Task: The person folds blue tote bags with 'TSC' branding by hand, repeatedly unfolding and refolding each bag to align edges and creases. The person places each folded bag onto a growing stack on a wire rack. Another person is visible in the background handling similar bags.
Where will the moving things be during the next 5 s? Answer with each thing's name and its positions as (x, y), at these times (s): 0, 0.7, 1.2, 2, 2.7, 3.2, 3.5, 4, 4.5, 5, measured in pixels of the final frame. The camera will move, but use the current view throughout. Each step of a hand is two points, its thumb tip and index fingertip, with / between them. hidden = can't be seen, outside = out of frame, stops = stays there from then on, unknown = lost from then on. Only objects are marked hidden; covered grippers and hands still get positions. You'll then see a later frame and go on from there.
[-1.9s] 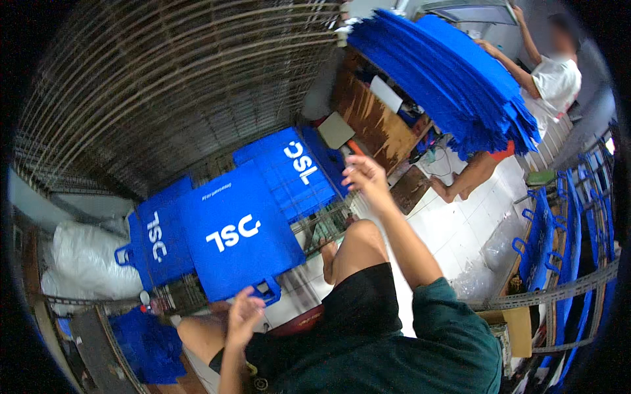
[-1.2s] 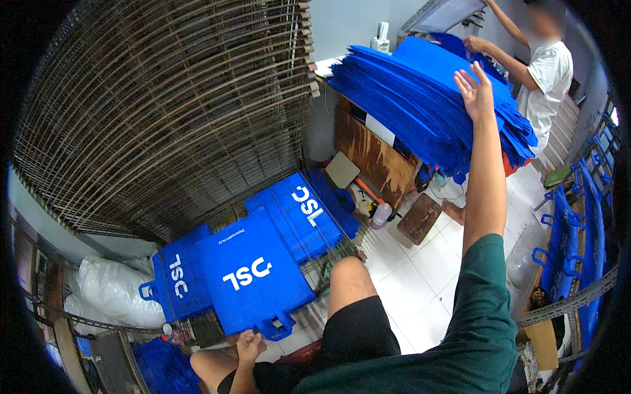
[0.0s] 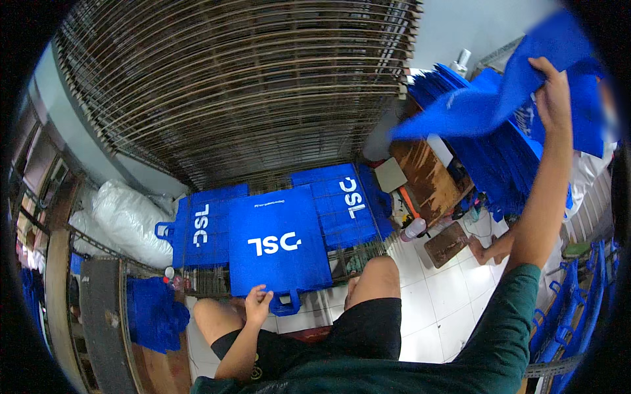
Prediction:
blue tote bag with white logo: (513, 84) (420, 163) (252, 202) (182, 255) (186, 195) (204, 225) (213, 230) stops
left hand: (270, 293)/(263, 288) (301, 216)/(297, 202) (141, 202)/(159, 189) (104, 224)/(113, 221) (119, 193)/(123, 190) (166, 251)/(169, 250) (186, 261)/(180, 265) (187, 266)/(178, 269) stops
right hand: (533, 59)/(534, 52) (513, 129)/(459, 65) (311, 70)/(301, 24) (267, 271)/(261, 269) (220, 177)/(220, 164) (240, 238)/(238, 232) (246, 244)/(246, 239) (251, 256)/(254, 253) stops

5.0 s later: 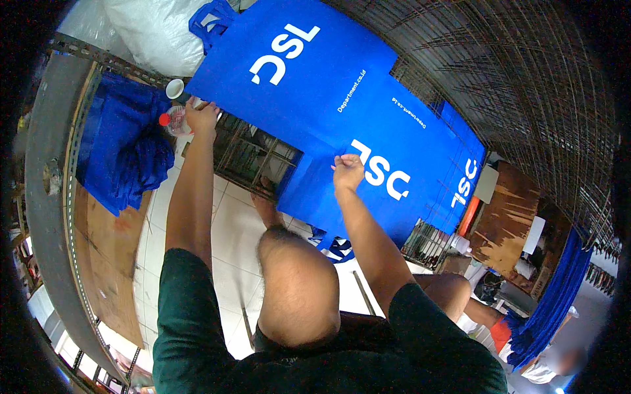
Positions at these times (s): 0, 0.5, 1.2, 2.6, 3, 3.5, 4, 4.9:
blue tote bag with white logo: (296, 73) (297, 59) stops
blue tote bag with white logo: hidden hidden hidden hidden hidden hidden (570, 309) (547, 370)
left hand: (214, 103)/(195, 96) (259, 224)/(250, 206) (336, 290)/(320, 275) (337, 276)/(323, 264) (338, 277)/(321, 272) (327, 280)/(312, 281) (321, 279)/(312, 274) (536, 312)/(516, 302)
right hand: (336, 157)/(340, 158) (366, 186)/(371, 186) (438, 266)/(441, 257) (421, 282)/(428, 268) (426, 289)/(432, 273) (545, 359)/(550, 349) (538, 364)/(538, 348) outside

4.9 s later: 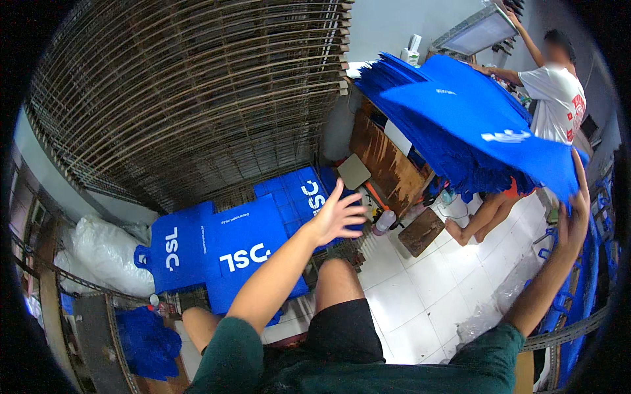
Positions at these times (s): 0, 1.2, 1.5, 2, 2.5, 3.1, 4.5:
blue tote bag with white logo: (483, 128) (303, 183) (307, 197) (306, 210) (309, 211) (313, 210) (290, 206)
wire drying rack shelf: (202, 108) (202, 108) (202, 108) (202, 108) (202, 108) (202, 108) (228, 149)
left hand: (337, 184)/(360, 199) (229, 192)/(227, 184) (270, 240)/(263, 236) (279, 256)/(268, 251) (279, 259)/(270, 259) (281, 260)/(273, 259) (170, 126)/(190, 116)
right hand: (574, 190)/(573, 154) (379, 151)/(367, 139) (384, 190)/(377, 178) (378, 219)/(378, 210) (382, 223)/(381, 217) (383, 221)/(383, 216) (388, 265)/(390, 260)

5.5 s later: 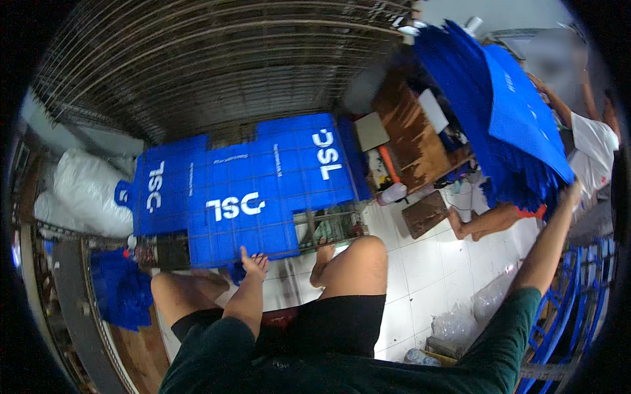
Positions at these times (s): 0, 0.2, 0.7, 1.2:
blue tote bag with white logo: (523, 118) (513, 123) (501, 266) (212, 265)
wire drying rack shelf: (246, 197) (234, 200) (195, 224) (195, 224)
left hand: (241, 247)/(255, 254) (246, 251)/(253, 258) (466, 256)/(474, 224) (183, 194)/(186, 155)
right hand: (576, 172)/(574, 172) (583, 177)/(586, 182) (491, 233)/(480, 249) (313, 280)/(304, 256)

